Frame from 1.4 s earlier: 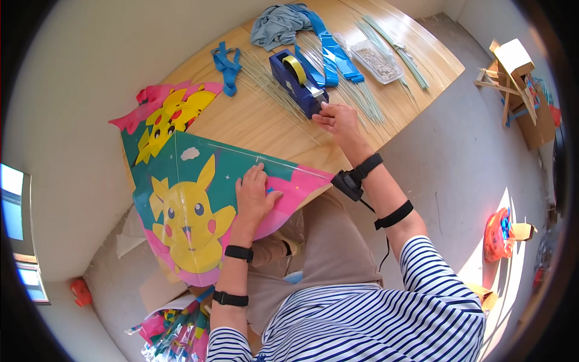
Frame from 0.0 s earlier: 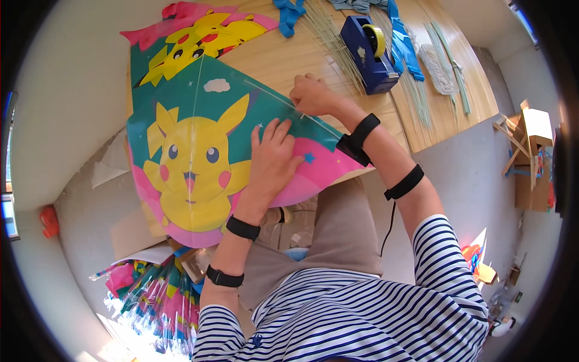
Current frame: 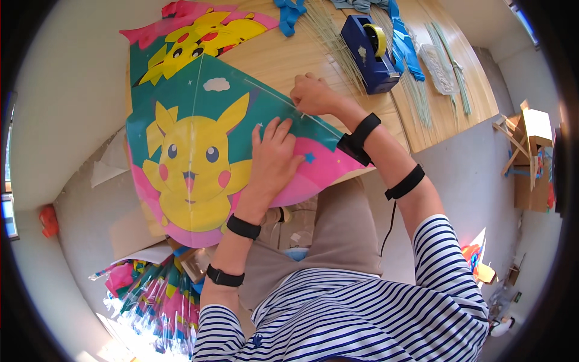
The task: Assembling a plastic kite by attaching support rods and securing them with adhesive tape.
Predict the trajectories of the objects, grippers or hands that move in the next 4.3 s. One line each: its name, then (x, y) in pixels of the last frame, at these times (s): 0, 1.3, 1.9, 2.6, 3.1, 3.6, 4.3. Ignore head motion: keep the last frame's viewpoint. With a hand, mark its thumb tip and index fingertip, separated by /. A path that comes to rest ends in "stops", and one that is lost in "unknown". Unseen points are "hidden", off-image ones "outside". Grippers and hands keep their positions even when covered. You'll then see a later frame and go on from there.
Pikachu plastic kite sheet: (217, 149) (217, 148) (217, 150) (217, 150) (215, 156) (225, 169) (230, 119)
left hand: (299, 158)/(292, 144) (309, 153)/(298, 133) (309, 154)/(299, 135) (240, 193)/(229, 172) (209, 208)/(189, 187) (258, 218)/(245, 195) (295, 101)/(281, 88)
right hand: (301, 106)/(301, 107) (306, 94)/(312, 90) (301, 104)/(303, 103) (319, 111)/(323, 107) (359, 150)/(363, 146) (366, 100)/(372, 99) (314, 138)/(320, 110)

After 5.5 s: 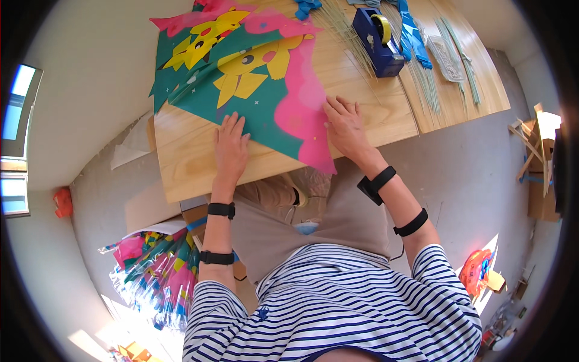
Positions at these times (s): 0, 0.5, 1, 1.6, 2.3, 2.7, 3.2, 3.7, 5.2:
Pikachu plastic kite sheet: (258, 86) (248, 91) (241, 100) stops
thin pale support rod: hidden hidden hidden hidden (354, 74) (297, 133) (274, 138) (275, 133) (293, 140)
left hand: (246, 136)/(241, 120) (232, 137)/(229, 123) (232, 157)/(225, 144) (231, 166)/(221, 151) (226, 170)/(215, 155) (244, 162)/(237, 148) (256, 153)/(257, 146) (265, 135)/(267, 130) (281, 142)/(280, 142)
right hand: (329, 124)/(326, 104) (322, 123)/(322, 105) (322, 116)/(321, 98) (317, 127)/(319, 109) (376, 101)/(377, 101) (365, 148)/(363, 146) (350, 130)/(340, 127) (349, 123)/(340, 121) (316, 163)/(317, 144)

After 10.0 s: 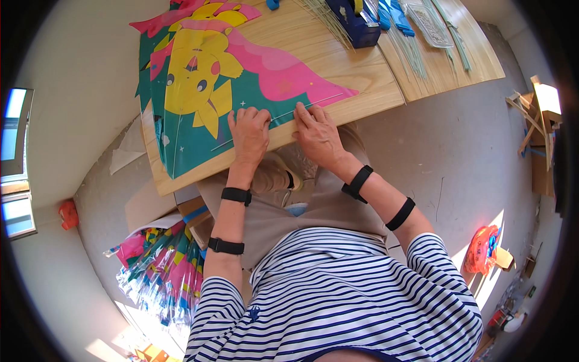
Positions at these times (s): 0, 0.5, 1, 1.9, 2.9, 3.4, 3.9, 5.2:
right hand: (299, 136)/(299, 111) (299, 135)/(299, 111) (297, 136)/(298, 111) (297, 136)/(297, 112) (298, 134)/(299, 112) (298, 135)/(299, 111) (298, 135)/(298, 112) (351, 57)/(353, 58)

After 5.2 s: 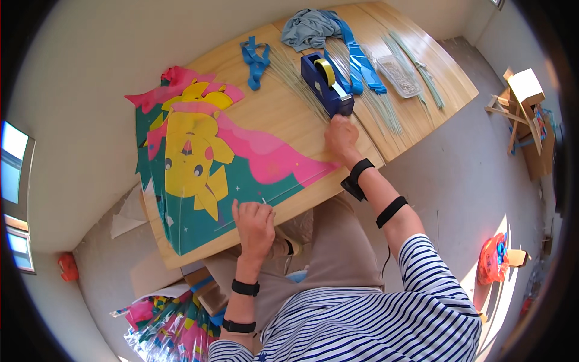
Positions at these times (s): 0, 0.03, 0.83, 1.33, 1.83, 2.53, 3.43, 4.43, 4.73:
thin pale support rod: hidden hidden (320, 121) (268, 157) (266, 194) (242, 218) (270, 218) (334, 191) (375, 175)
long strip of clear tape: hidden hidden hidden hidden hidden hidden (343, 93) (388, 157) (397, 177)
left hand: (272, 213)/(271, 212) (272, 213)/(271, 212) (280, 200)/(276, 195) (257, 176)/(255, 160) (254, 194)/(255, 192) (224, 214)/(224, 216) (253, 212)/(254, 212) (322, 180)/(323, 181) (366, 160)/(366, 161)
right hand: (331, 126)/(333, 127) (332, 126)/(333, 126) (346, 152)/(346, 159) (358, 203)/(359, 210) (361, 231)/(363, 235) (314, 141)/(314, 141) (344, 87)/(347, 91) (425, 216)/(421, 216) (425, 239)/(424, 241)

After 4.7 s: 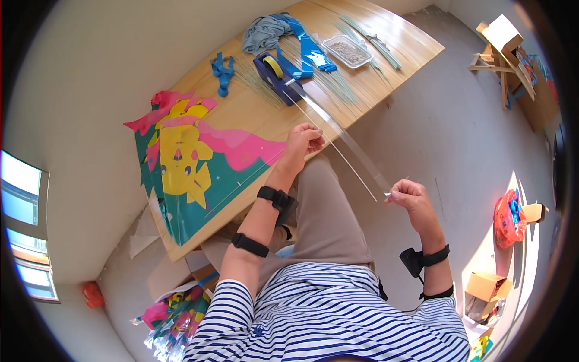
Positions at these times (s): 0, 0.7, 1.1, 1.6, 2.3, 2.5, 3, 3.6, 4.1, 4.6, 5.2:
thin pale support rod: (331, 143) (318, 136) (266, 107) hidden hidden hidden hidden hidden hidden hidden hidden
long strip of clear tape: (346, 138) (348, 148) (345, 150) (341, 147) (349, 155) (345, 150) (294, 173) (244, 200) (227, 205) (214, 207) (232, 193)
left hand: (318, 131)/(318, 132) (307, 126)/(307, 127) (250, 96)/(252, 98) (290, 96)/(290, 99) (305, 99)/(303, 102) (294, 96)/(291, 96) (202, 154)/(198, 154) (164, 215)/(157, 210) (151, 231)/(151, 231) (156, 237)/(153, 235) (175, 234)/(174, 233)
right hand: (394, 193)/(393, 196) (389, 199)/(391, 199) (388, 206)/(389, 203) (384, 206)/(386, 204) (391, 213)/(391, 210) (388, 211)/(389, 208) (371, 201)/(371, 199) (354, 181)/(353, 177) (335, 160)/(335, 159) (300, 140)/(299, 137) (290, 136)/(294, 135)

